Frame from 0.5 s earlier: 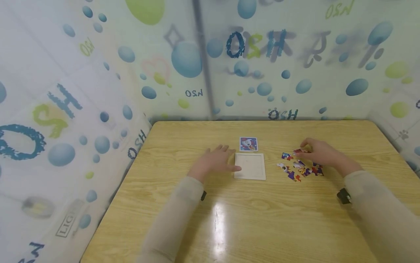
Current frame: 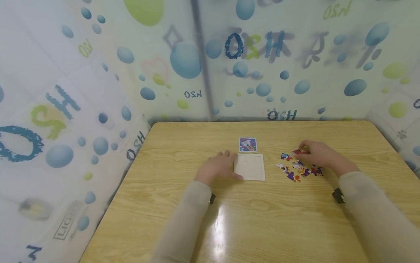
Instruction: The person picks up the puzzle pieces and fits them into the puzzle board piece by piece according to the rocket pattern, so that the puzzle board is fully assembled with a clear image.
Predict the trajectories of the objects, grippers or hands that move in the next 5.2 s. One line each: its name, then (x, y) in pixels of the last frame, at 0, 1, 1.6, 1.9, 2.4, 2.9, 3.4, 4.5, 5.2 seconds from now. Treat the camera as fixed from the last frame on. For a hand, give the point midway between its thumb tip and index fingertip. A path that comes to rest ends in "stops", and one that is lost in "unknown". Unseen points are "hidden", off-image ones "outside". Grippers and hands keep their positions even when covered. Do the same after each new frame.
red corner puzzle piece: (298, 152) (297, 150) (296, 149) (295, 148) (291, 143) (262, 140) (245, 150) (241, 158) (241, 158)
right hand: (294, 153) (296, 150) (296, 151) (297, 150) (292, 145) (262, 142) (244, 151) (241, 159) (245, 153)

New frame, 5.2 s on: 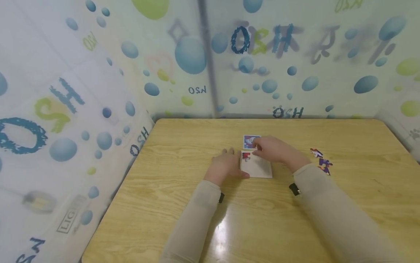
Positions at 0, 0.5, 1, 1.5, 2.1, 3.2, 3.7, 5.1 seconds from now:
right hand: (250, 151) (286, 132) (307, 136) (312, 143) (315, 150) (315, 155) (315, 149) (315, 151)

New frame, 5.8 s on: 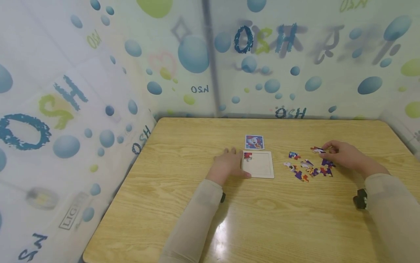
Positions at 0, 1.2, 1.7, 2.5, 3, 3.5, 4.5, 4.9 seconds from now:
white, red and purple puzzle piece: (318, 150) (319, 151) (298, 140) (259, 151) (258, 155) stops
right hand: (318, 152) (319, 153) (298, 142) (258, 152) (256, 155) stops

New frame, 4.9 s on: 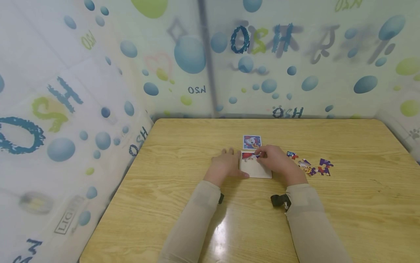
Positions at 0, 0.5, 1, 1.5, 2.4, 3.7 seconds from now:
right hand: (253, 158) (253, 158) (253, 158) (255, 155) (285, 148) (300, 156)

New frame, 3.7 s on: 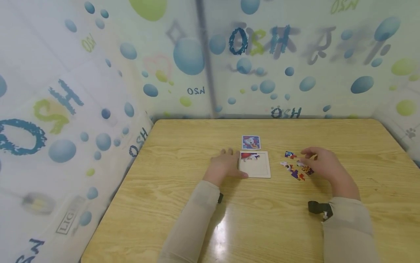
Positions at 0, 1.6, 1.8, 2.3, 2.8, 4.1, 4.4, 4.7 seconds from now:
dark purple puzzle piece: hidden hidden (326, 160) (326, 160) (327, 161) (311, 147) (293, 147) (281, 149)

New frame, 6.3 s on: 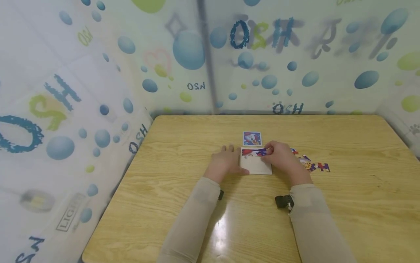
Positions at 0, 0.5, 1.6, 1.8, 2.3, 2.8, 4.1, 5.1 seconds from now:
right hand: (260, 153) (261, 152) (261, 152) (263, 150) (278, 139) (292, 141) (303, 151) (313, 158)

